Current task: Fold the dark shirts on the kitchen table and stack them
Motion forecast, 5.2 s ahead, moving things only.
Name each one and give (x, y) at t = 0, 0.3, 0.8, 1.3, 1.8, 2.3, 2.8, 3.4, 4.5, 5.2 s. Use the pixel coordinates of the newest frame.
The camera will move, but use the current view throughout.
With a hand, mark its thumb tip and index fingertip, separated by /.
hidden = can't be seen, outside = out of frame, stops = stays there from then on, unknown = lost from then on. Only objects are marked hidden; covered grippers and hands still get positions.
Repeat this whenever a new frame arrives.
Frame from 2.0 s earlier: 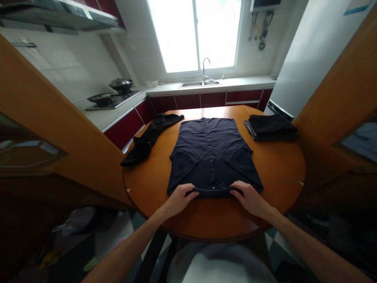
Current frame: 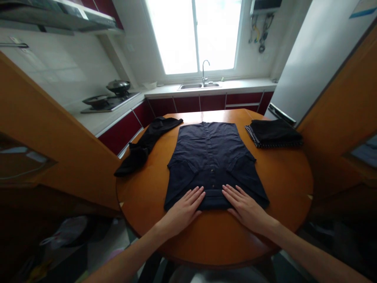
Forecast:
navy button-up shirt: (213, 164) (212, 164) (212, 165) (213, 177) (212, 167) (209, 159) stops
left hand: (199, 209)/(208, 194) (181, 209)/(199, 200) (184, 211)/(195, 206) (182, 230)/(190, 225) (187, 174)/(184, 180) (189, 161)/(187, 164) (212, 173)/(213, 161) (195, 168)/(193, 159) (210, 168)/(212, 158) (210, 167)/(213, 157)
right hand: (232, 207)/(221, 192) (246, 205)/(229, 194) (253, 205)/(242, 203) (264, 226)/(253, 224) (237, 166)/(242, 170) (229, 156)/(235, 159) (213, 169)/(209, 159) (227, 159)/(229, 149) (234, 156)/(239, 146) (223, 162)/(227, 153)

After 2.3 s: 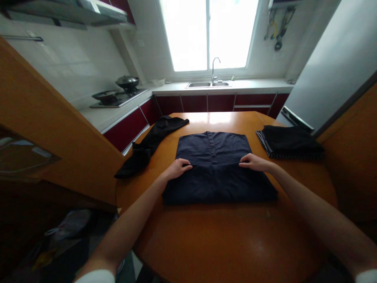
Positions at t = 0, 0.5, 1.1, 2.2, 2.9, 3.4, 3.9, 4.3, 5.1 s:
left hand: (193, 167)/(191, 169) (218, 183)/(219, 169) (199, 176)/(197, 164) (215, 176)/(218, 165) (216, 175)/(219, 164) (216, 176)/(219, 165) (219, 178)/(219, 166) (187, 176)/(186, 165) (183, 167)/(180, 166)
right hand: (238, 165)/(243, 169) (219, 179)/(215, 167) (235, 168)/(238, 157) (243, 166)/(250, 154) (230, 171)/(235, 161) (226, 177)/(224, 164) (227, 175)/(229, 163) (246, 172)/(247, 162) (250, 164)/(248, 163)

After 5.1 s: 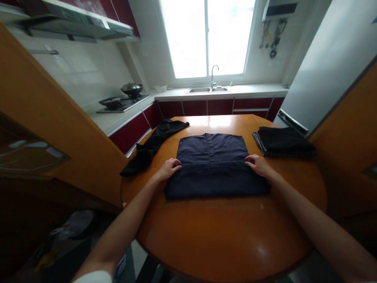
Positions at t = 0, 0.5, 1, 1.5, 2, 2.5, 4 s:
left hand: (183, 165)/(181, 165) (184, 163)/(183, 164) (185, 155)/(184, 154) (209, 165)/(210, 155) (186, 165)/(187, 155) (173, 185)/(184, 179) (188, 160)/(186, 161)
right hand: (245, 163)/(244, 161) (244, 159)/(246, 160) (239, 150)/(240, 150) (219, 161)/(221, 152) (252, 159)/(252, 153) (258, 182)/(249, 174) (245, 160)/(245, 161)

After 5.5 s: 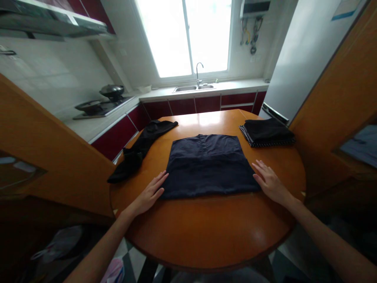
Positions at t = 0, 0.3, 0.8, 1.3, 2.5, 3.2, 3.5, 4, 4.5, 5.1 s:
navy button-up shirt: (209, 165) (209, 165) (210, 166) (208, 166) (208, 168) (206, 162) (208, 175) (209, 176) (210, 178) (207, 178)
left hand: (164, 188)/(168, 175) (187, 164)/(187, 155) (194, 156)/(188, 162) (204, 162)/(205, 153) (182, 143)/(177, 141) (169, 150)/(168, 150) (164, 184)/(167, 184) (164, 192)/(167, 192) (175, 158)/(171, 158) (179, 173)/(181, 167)
right hand: (254, 176)/(251, 164) (230, 162)/(227, 155) (227, 154)/(230, 159) (212, 161)/(212, 153) (226, 137)/(230, 135) (242, 145)/(244, 146) (254, 177)/(253, 179) (255, 179)/(254, 182) (242, 151)/(244, 152) (233, 165)/(232, 164)

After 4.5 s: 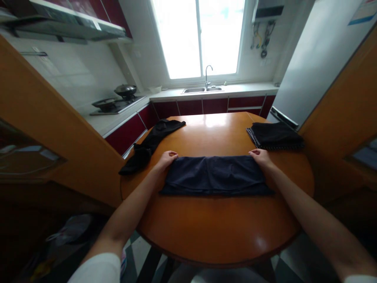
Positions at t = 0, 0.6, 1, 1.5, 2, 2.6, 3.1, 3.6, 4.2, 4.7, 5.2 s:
navy button-up shirt: (215, 175) (212, 175) (213, 175) (213, 176) (216, 177) (214, 176) (214, 176) (214, 176) (211, 175) (207, 175) (197, 175)
left hand: (181, 154)/(178, 154) (185, 168)/(188, 163) (185, 185)/(191, 185) (184, 189)/(187, 190) (214, 166)/(213, 157) (189, 170)/(188, 161) (202, 193)/(208, 183) (220, 170)/(220, 159) (229, 190)/(231, 176) (228, 180)/(226, 163) (209, 165)/(208, 153)
right hand: (248, 152)/(250, 153) (239, 165)/(237, 163) (233, 188)/(231, 190) (236, 191)/(237, 195) (217, 164)/(219, 155) (230, 170)/(232, 159) (218, 200)/(213, 190) (232, 166)/(235, 157) (250, 166)/(252, 166) (242, 160)/(238, 154) (209, 177)/(207, 159)

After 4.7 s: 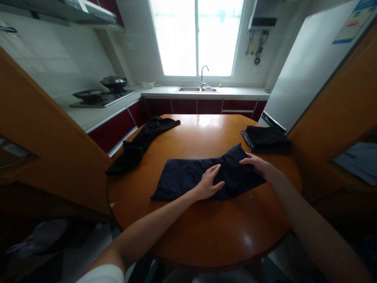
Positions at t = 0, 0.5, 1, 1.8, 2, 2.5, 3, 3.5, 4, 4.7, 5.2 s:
navy button-up shirt: (205, 178) (194, 178) (199, 178) (183, 180) (182, 179) (184, 181) (182, 180) (182, 178) (184, 179) (200, 179) (197, 180)
left hand: (224, 183)/(222, 165) (205, 167)/(204, 155) (214, 170)/(213, 155) (168, 175)/(168, 163) (164, 178)/(164, 164) (192, 171)/(193, 160) (178, 166)/(178, 158) (169, 167)/(167, 159) (168, 205)/(174, 189) (200, 146)/(207, 139) (211, 165)/(205, 152)
right hand: (239, 163)/(235, 156) (205, 179)/(203, 161) (224, 155)/(220, 152) (190, 158)/(192, 160) (190, 158)/(192, 160) (191, 158)/(192, 157) (190, 164)/(190, 155) (195, 158)/(193, 156) (198, 157)/(196, 159) (206, 204)/(203, 212) (214, 172)/(212, 165)

